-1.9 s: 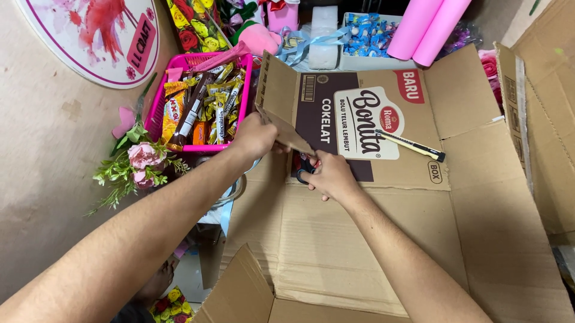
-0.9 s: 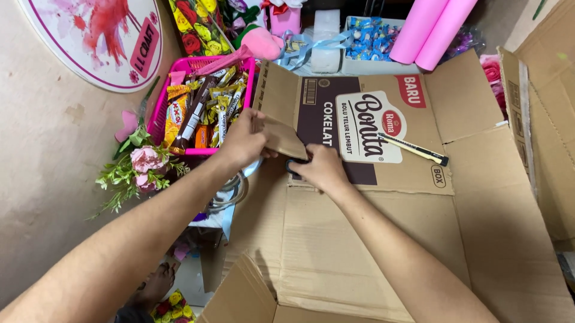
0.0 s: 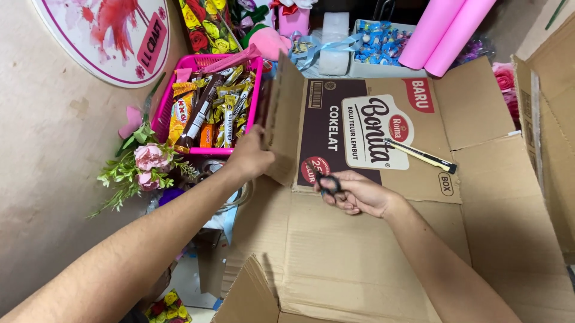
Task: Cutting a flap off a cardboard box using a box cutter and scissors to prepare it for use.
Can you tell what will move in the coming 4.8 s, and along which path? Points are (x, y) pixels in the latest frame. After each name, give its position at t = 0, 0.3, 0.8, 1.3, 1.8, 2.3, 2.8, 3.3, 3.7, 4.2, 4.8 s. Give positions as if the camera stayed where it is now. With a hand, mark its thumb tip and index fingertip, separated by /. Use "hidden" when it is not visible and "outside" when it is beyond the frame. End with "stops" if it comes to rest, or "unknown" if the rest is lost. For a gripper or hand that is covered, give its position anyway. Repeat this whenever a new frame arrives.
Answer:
flattened Bonita cardboard box: (377, 197) (380, 197) (377, 198) (378, 200) (379, 199) (379, 200) (376, 199) (380, 195) (384, 192) (389, 196) (399, 200)
black-handled scissors: (326, 182) (336, 166) (334, 164) (334, 163) (335, 165) (323, 149) (304, 150) (325, 145) (372, 135) (424, 138) (493, 132)
yellow and black box cutter: (422, 156) (422, 156) (422, 156) (422, 156) (422, 156) (422, 156) (422, 156) (422, 156) (422, 156) (434, 146) (492, 159)
left hand: (274, 157)/(269, 137) (285, 159)/(279, 143) (273, 148)/(259, 133) (286, 135)/(269, 129) (279, 140)/(271, 117) (280, 127)/(273, 123) (280, 129)/(269, 122) (284, 113)/(277, 103) (271, 110)/(269, 103) (260, 123)/(260, 101) (245, 121)/(249, 96)
right hand: (320, 182)/(319, 191) (338, 163)/(331, 173) (339, 159)/(322, 165) (339, 162)/(324, 166) (338, 160)/(322, 167) (320, 165)/(329, 153) (305, 162)/(314, 146) (315, 147)/(318, 150) (379, 150)/(377, 125) (429, 156)/(432, 133) (481, 147)/(495, 133)

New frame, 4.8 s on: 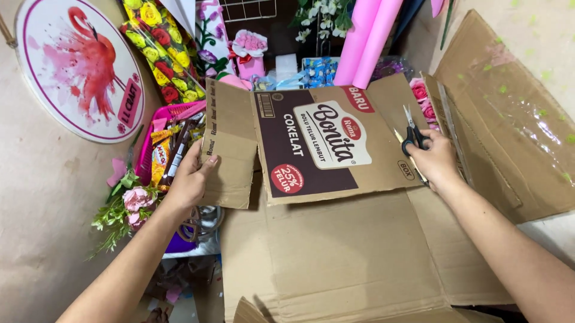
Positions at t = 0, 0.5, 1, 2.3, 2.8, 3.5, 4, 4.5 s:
flattened Bonita cardboard box: (349, 197) (346, 208) (348, 212) (358, 234) (359, 224) (352, 184) (342, 176) (347, 176)
black-handled scissors: (412, 134) (390, 150) (396, 147) (411, 165) (420, 141) (407, 97) (397, 96) (382, 111)
yellow and black box cutter: (409, 154) (384, 159) (388, 155) (412, 175) (419, 154) (399, 106) (385, 107) (371, 123)
left hand: (214, 154)/(215, 133) (237, 186)/(229, 175) (219, 225)/(218, 207) (252, 225)/(221, 219) (245, 216)/(228, 213) (241, 166)/(235, 178) (233, 158)/(222, 163) (188, 181)/(207, 166)
right hand: (406, 146)/(415, 134) (392, 162)/(396, 147) (395, 162)/(402, 147) (409, 183)/(421, 164) (417, 162)/(432, 139) (404, 116)/(417, 93) (392, 111)/(402, 93) (385, 127)/(387, 111)

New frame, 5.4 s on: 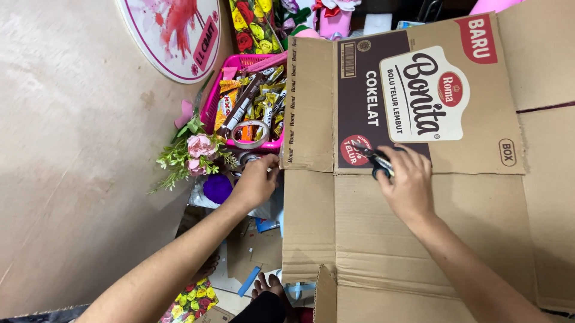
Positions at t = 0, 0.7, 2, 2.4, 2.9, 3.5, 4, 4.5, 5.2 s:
flattened Bonita cardboard box: (427, 176) (429, 174) (432, 171) (429, 153) (437, 162) (449, 165) (452, 167) (451, 169) (475, 171)
black-handled scissors: (375, 158) (346, 162) (329, 152) (391, 81) (397, 106) (459, 100) (455, 110) (413, 112) (484, 133)
yellow and black box cutter: (383, 164) (354, 168) (337, 154) (389, 91) (395, 111) (438, 113) (430, 122) (401, 125) (452, 139)
light blue ribbon: (279, 184) (262, 122) (274, 130) (256, 94) (291, 125) (293, 123) (285, 120) (285, 124) (270, 73)
left hand: (279, 171)/(283, 165) (242, 127)/(249, 138) (262, 114)/(265, 123) (236, 86)/(238, 89) (291, 121)/(284, 113) (276, 135)/(283, 132) (272, 114)/(273, 110) (276, 131)/(284, 119) (271, 66)/(274, 71)
right hand: (380, 172)/(379, 148) (353, 175)/(352, 155) (333, 162)/(331, 129) (367, 89)/(381, 71) (376, 107)/(394, 89) (412, 99)/(441, 86) (403, 109)/(434, 93) (377, 116)/(398, 100) (418, 126)/(447, 113)

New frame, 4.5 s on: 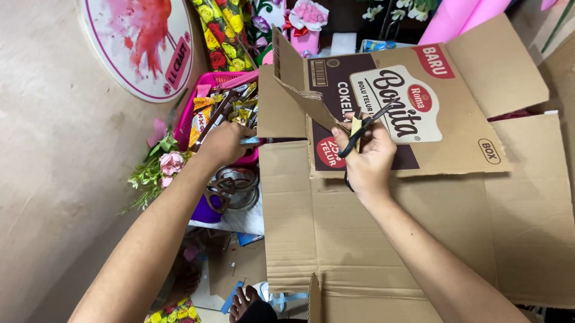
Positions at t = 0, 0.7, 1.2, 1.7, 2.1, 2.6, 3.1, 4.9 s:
flattened Bonita cardboard box: (400, 178) (414, 182) (412, 187) (405, 175) (408, 176) (401, 176) (393, 177) (401, 183)
black-handled scissors: (364, 127) (419, 146) (392, 176) (397, 150) (405, 155) (387, 148) (386, 139) (339, 163)
yellow and black box cutter: (355, 139) (394, 154) (375, 179) (382, 162) (389, 165) (373, 161) (372, 159) (340, 177)
light blue ribbon: (251, 141) (237, 93) (257, 85) (259, 100) (260, 93) (326, 64) stops
left hand: (245, 147)/(253, 135) (239, 85)/(242, 89) (261, 74)/(275, 77) (251, 114)/(268, 100) (266, 83)/(277, 72) (301, 93)/(301, 94) (283, 86)/(287, 85) (181, 265)/(193, 255)
right hand: (333, 131)/(350, 117) (364, 141)/(388, 129) (352, 167)/(369, 158) (358, 142)/(377, 136) (362, 148)/(383, 145) (352, 142)/(369, 136) (356, 136)/(368, 131) (317, 170)/(329, 152)

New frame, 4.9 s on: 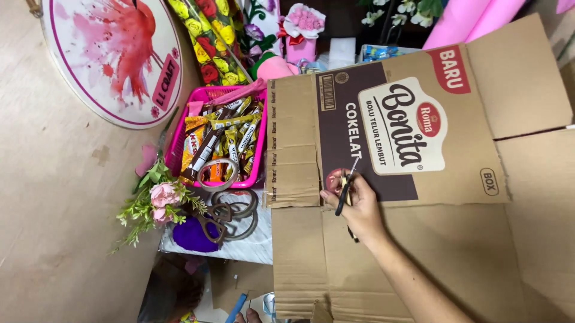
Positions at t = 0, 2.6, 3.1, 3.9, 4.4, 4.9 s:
black-handled scissors: (346, 186) (253, 218) (325, 210) (334, 212) (340, 197) (340, 194)
yellow and black box cutter: (347, 197) (250, 207) (261, 221) stops
left hand: (181, 318)/(193, 304) outside unknown
right hand: (322, 194)/(334, 173) (244, 232)/(259, 209) (310, 213)/(319, 216) (325, 233)/(327, 188) (330, 208)/(326, 197) (339, 203)/(333, 200)

